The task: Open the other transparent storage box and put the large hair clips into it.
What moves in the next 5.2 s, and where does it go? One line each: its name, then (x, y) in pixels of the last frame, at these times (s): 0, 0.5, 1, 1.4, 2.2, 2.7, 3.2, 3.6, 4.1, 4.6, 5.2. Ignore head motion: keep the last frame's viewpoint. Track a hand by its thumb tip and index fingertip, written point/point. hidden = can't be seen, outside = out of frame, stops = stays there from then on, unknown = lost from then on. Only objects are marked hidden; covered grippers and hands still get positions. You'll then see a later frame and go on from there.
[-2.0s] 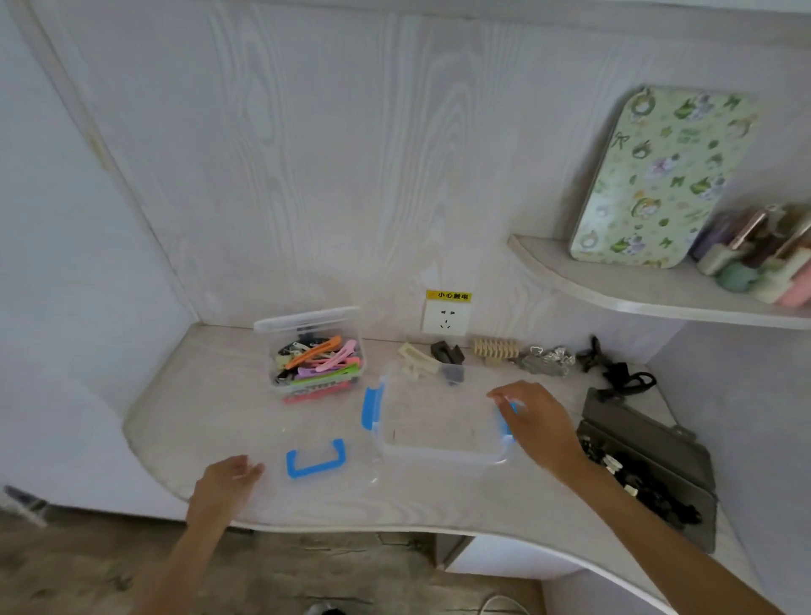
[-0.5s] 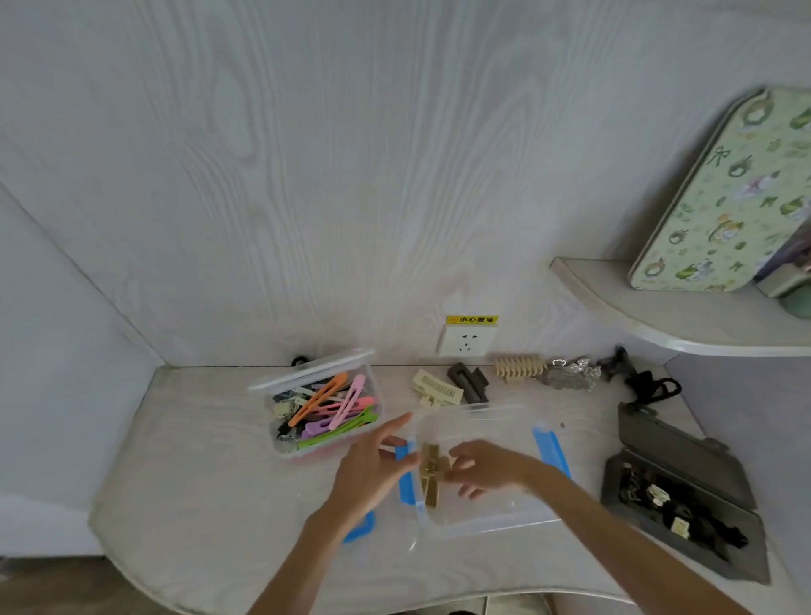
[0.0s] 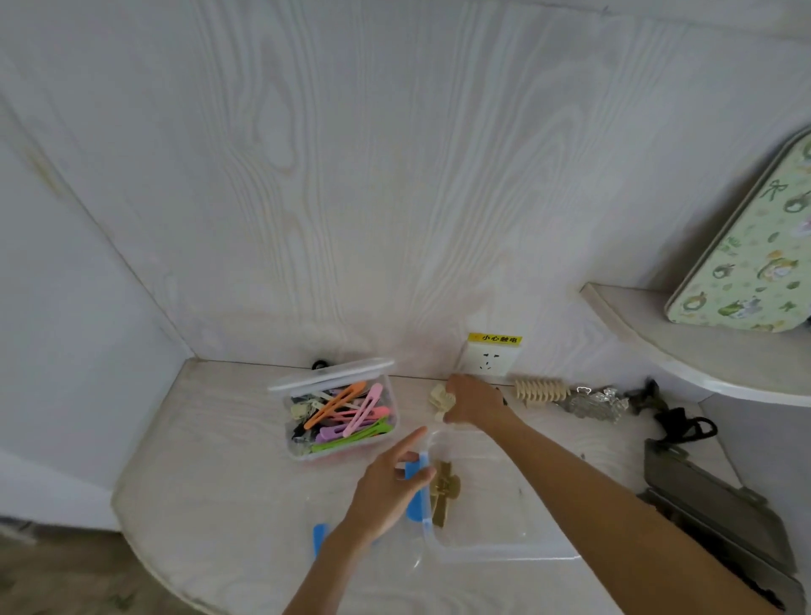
cream rectangular claw clip: (441, 398) (486, 410) (465, 489) (482, 485) (476, 495) (475, 496) (475, 502) (475, 499) (478, 496) hidden hidden
dark brown rectangular claw clip: (494, 404) (494, 404) (494, 404) (494, 404) (494, 404) (508, 395) (512, 490) (487, 500) (510, 491) (515, 486) (521, 492)
long beige claw clip: (541, 391) (541, 391) (541, 391) (541, 391) (541, 391) (541, 391) (541, 391) (541, 391) (541, 391) (536, 391) (612, 441)
left hand: (441, 468)/(430, 426) (437, 467)/(428, 424) (439, 461)/(434, 422) (456, 453)/(448, 417) (479, 483)/(473, 471) (484, 487)/(474, 471) (482, 490)/(476, 471) (478, 488)/(477, 468) (492, 496)/(481, 466) (527, 501)/(507, 459) (530, 476)/(511, 458)
right hand: (445, 417)/(450, 387) (485, 419)/(490, 410) (472, 476)/(474, 478) (530, 412)/(524, 420) (537, 390)/(547, 392) (515, 392)/(526, 394) (497, 483)/(513, 478) (499, 490)/(493, 472) (555, 471)/(530, 463) (553, 402)/(546, 379) (615, 449)/(628, 428)

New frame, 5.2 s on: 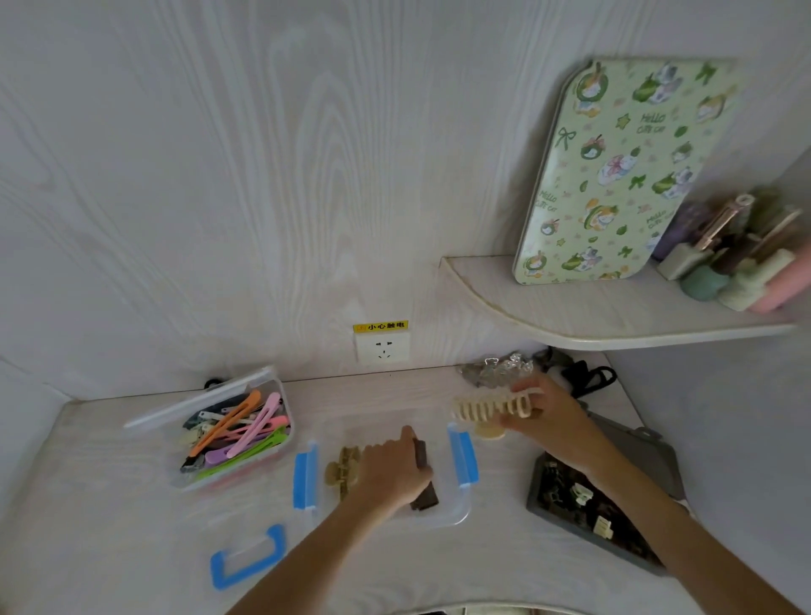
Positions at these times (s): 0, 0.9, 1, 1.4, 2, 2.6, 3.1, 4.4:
dark brown rectangular claw clip: (422, 476) (396, 491) stops
long beige claw clip: (494, 410) (429, 489) (427, 471) (425, 486) stops
silver openwork claw clip: (507, 366) (507, 366) (507, 366) (507, 366) (491, 392) (480, 372) (340, 451) (334, 491)
large black looped claw clip: (590, 378) (590, 378) (590, 378) (578, 376) (580, 375) (563, 368) (405, 456) (353, 464)
silver metal claw clip: (482, 374) (482, 374) (482, 374) (482, 374) (482, 374) (482, 374) (482, 374) (508, 405)
left hand: (429, 458)/(413, 443) (391, 464)/(385, 451) (394, 442)/(393, 435) (496, 368)/(509, 345) (491, 394)/(474, 376) (493, 376)/(469, 365) (348, 445)/(329, 457) (499, 379)/(506, 366)
right hand: (491, 418)/(503, 395) (417, 469)/(414, 452) (422, 462)/(411, 433) (581, 381)/(593, 359) (587, 365)/(606, 354) (562, 357)/(576, 350) (404, 461)/(405, 421) (560, 376)/(563, 367)

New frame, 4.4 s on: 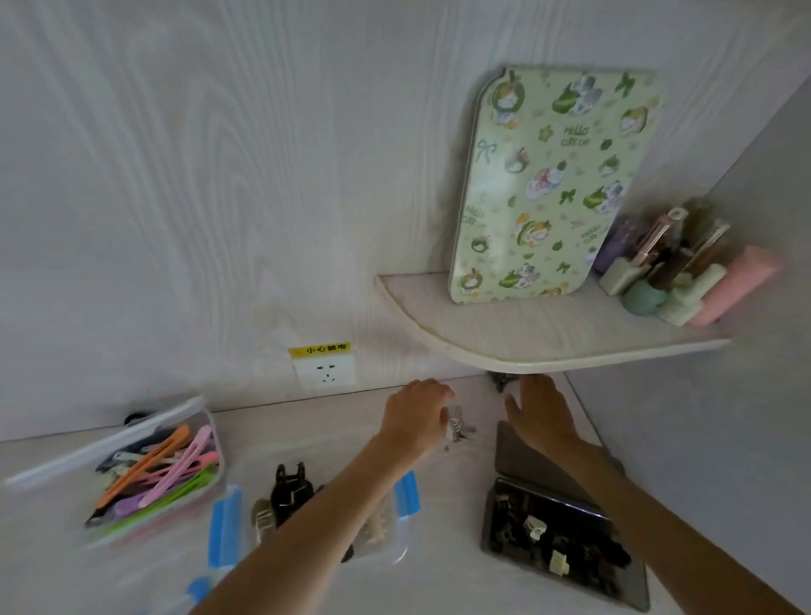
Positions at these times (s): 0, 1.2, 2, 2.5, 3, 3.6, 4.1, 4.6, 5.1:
small clear box of colorful clips: (152, 474) (152, 474) (152, 474) (85, 502) outside outside stops
silver metal claw clip: (456, 427) hidden (335, 534) stops
dark curved claw clip: (503, 379) (360, 494) (362, 518) (366, 503) (371, 489) (371, 489) hidden hidden hidden
black claw clip with loop top: (137, 417) (137, 417) (137, 417) (137, 417) (129, 438) (197, 420) (367, 482) (344, 485) (349, 464)
left hand: (446, 400)/(454, 385) (329, 505)/(341, 463) (87, 502)/(108, 477) outside/(17, 447) outside (127, 432)/(140, 419) (360, 484)/(355, 455) (341, 477)/(337, 458) (239, 533)/(253, 503)
right hand: (510, 393)/(514, 383) (346, 486)/(364, 510) (298, 458)/(286, 432) (122, 424)/(116, 462) (123, 438)/(121, 418) (204, 451)/(204, 441) (366, 492)/(393, 447) (347, 510)/(362, 488) (327, 486)/(333, 458)

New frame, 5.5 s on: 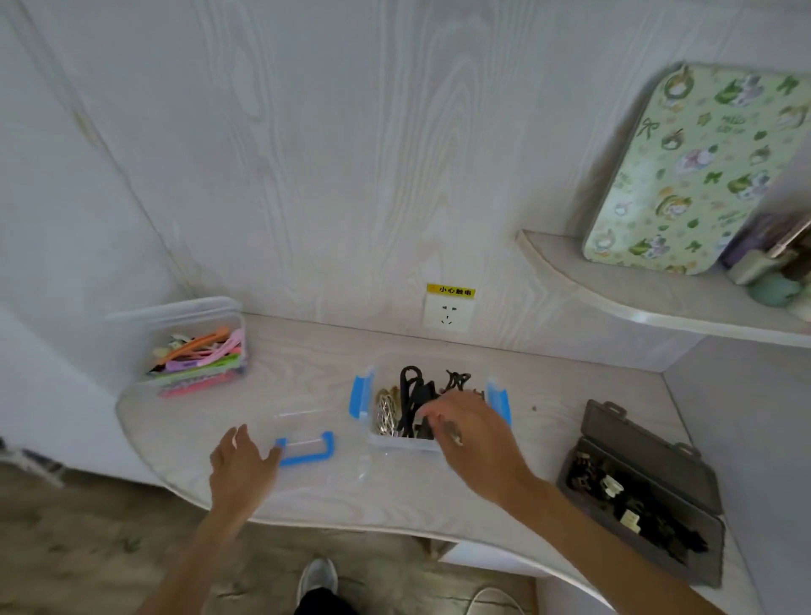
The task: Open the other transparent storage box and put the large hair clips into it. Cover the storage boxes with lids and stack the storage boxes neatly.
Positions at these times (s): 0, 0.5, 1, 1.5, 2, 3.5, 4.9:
clear storage box with blue latches: (428, 406) (428, 406) (428, 406) (428, 406) (434, 412) (332, 336) (328, 339)
clear lid with blue handle: (305, 446) (295, 451) (244, 451) (433, 390) (434, 396) (334, 322) (331, 330)
left hand: (274, 441)/(240, 428) (234, 483)/(222, 452) (181, 421)/(171, 414) (378, 371)/(374, 384) (385, 381)/(372, 373) (278, 311)/(277, 323) (191, 357)/(184, 337)
right hand: (431, 413)/(416, 408) (343, 465)/(365, 428) (308, 448)/(319, 463) (482, 378)/(498, 376) (489, 382)/(497, 389) (382, 323)/(394, 332) (197, 333)/(211, 320)

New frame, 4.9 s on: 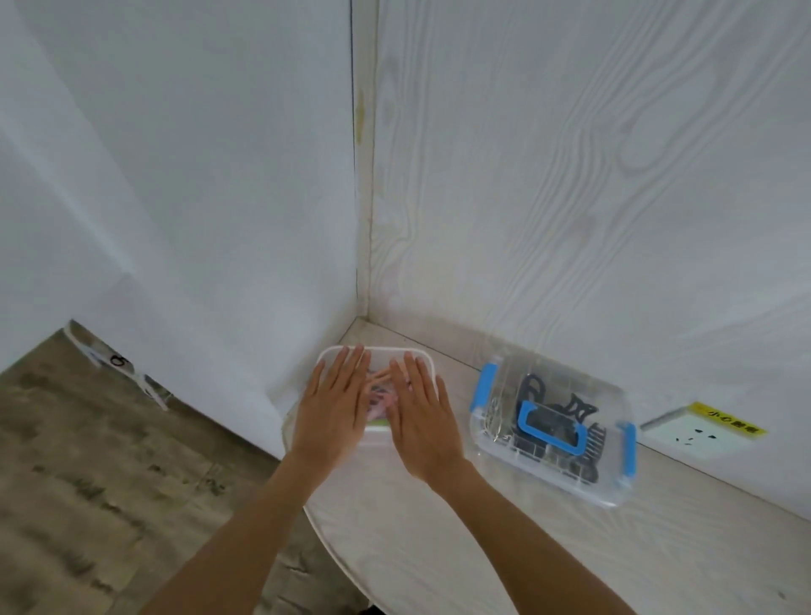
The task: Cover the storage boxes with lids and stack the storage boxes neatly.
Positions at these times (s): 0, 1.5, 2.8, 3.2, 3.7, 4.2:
small clear box of colorful clips: (375, 393) (376, 388) (563, 387) (543, 377) (516, 361) (516, 361)
left hand: (369, 405)/(358, 371) (360, 465)/(358, 351) (517, 384)/(514, 381) (514, 374)/(498, 367) outside outside
right hand: (393, 391)/(397, 366) (388, 430)/(394, 364) (655, 425)/(657, 416) (655, 416)/(654, 407) outside outside

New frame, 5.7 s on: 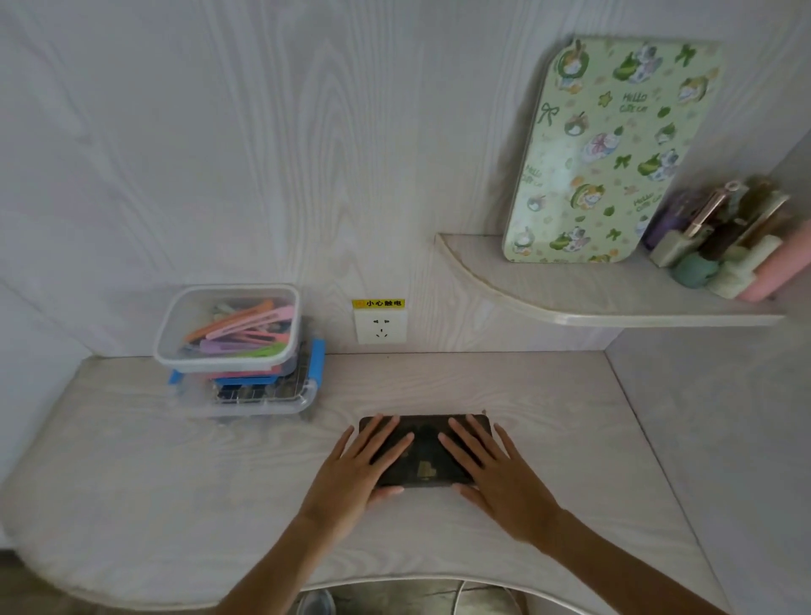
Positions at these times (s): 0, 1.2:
dark hinged box of small clips: (424, 450) (379, 370)
left hand: (401, 486)/(403, 437) (344, 387)/(343, 395)
right hand: (455, 479)/(450, 438) (419, 371)/(422, 371)

